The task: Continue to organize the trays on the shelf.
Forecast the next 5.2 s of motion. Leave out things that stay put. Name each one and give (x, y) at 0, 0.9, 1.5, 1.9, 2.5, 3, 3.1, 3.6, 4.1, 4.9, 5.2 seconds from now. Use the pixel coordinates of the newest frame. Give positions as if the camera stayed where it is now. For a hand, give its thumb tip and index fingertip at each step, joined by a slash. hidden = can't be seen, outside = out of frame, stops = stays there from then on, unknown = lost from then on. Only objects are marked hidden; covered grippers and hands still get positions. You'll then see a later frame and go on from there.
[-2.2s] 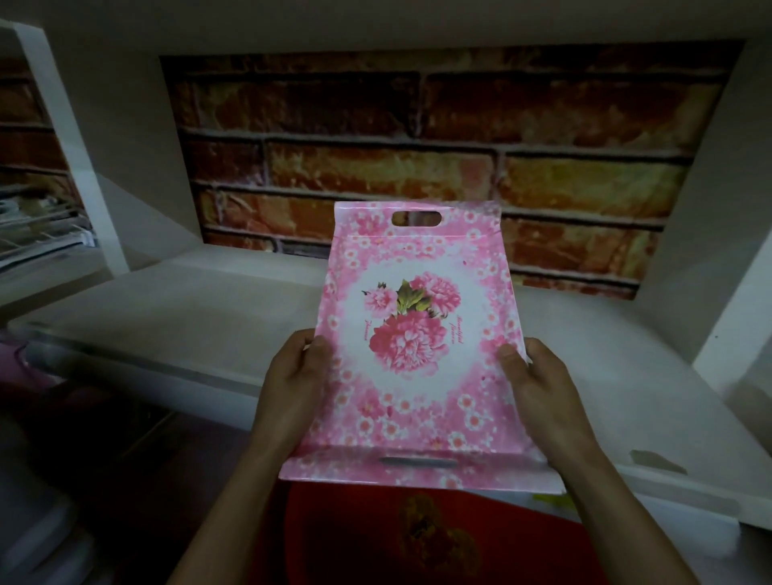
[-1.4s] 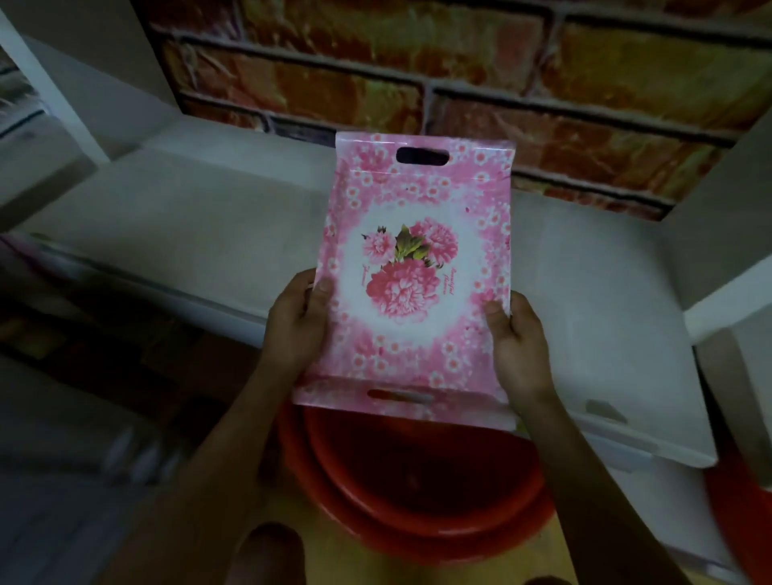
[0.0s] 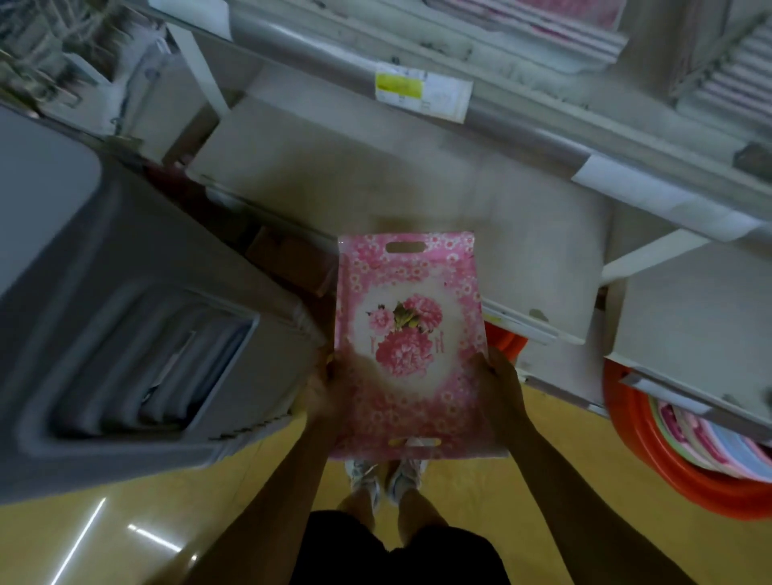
pink floral tray: (408, 344) (424, 370) (400, 408) (385, 414) (355, 398) (293, 335) (266, 306) (209, 147) (323, 28) outside outside
left hand: (339, 361)/(339, 350) (351, 413)/(353, 401) (335, 481)/(334, 465) (307, 505)/(308, 484) (240, 519)/(250, 492) (122, 466)/(145, 430) (74, 439)/(105, 399) outside (87, 105)/(132, 75) outside outside
right hand: (473, 348)/(469, 337) (499, 351)/(484, 340) (473, 363)/(457, 357) (466, 358)/(449, 357) (469, 327)/(451, 333) (458, 263)/(449, 297) (445, 244)/(430, 268) (437, 141)/(407, 98) (551, 57)/outside outside outside

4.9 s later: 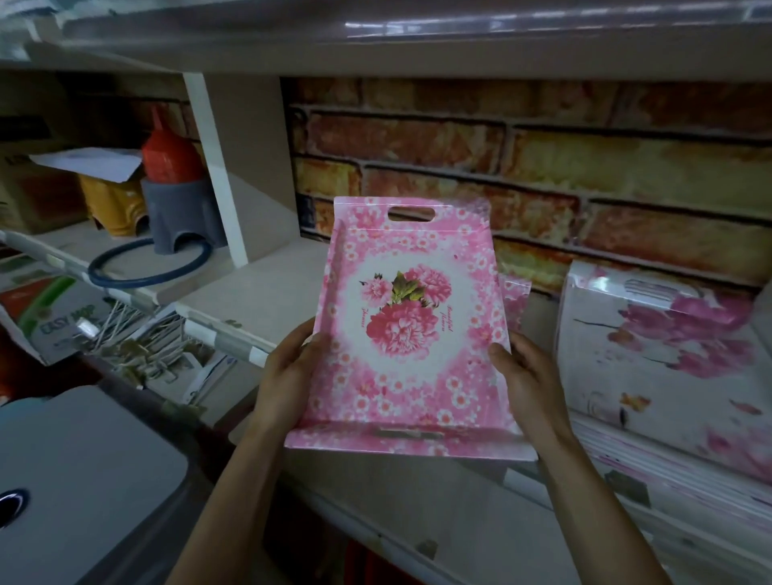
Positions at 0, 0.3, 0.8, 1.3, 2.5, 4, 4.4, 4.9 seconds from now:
pink floral tray: (405, 328) (418, 320) (425, 302) (436, 309) (436, 320) stops
left hand: (320, 330)/(333, 317) (339, 314)/(352, 309) (363, 289)/(376, 285) (382, 301)/(390, 290) (383, 312)/(392, 297) stops
right hand: (492, 342)/(480, 330) (494, 339)/(485, 342) (495, 329)/(484, 321) (492, 340)/(492, 321) (492, 356)/(494, 330) (488, 354)/(490, 333) (491, 352)/(492, 336) (466, 367)/(465, 349)

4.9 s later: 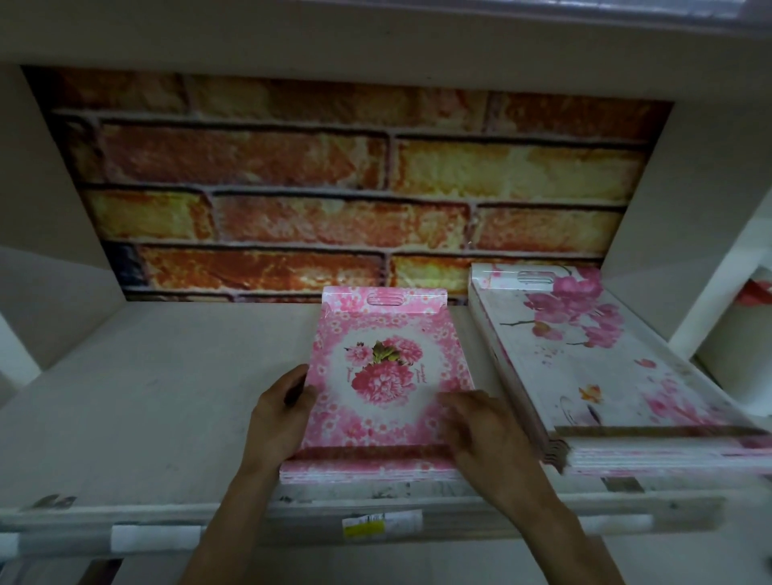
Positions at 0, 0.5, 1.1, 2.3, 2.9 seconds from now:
pink floral tray: (385, 379) (385, 378) (390, 374) (419, 351) (420, 350)
stack of pink floral trays: (376, 476) (376, 476) (363, 448) (413, 383) (408, 384)
left hand: (310, 388)/(317, 366) (312, 384)/(313, 364) (316, 391)/(328, 364) (352, 367)/(367, 343) (354, 363)/(367, 340)
right hand: (449, 426)/(435, 401) (387, 483)/(393, 464) (383, 475)/(406, 467) (425, 429)/(441, 424) (423, 429)/(440, 422)

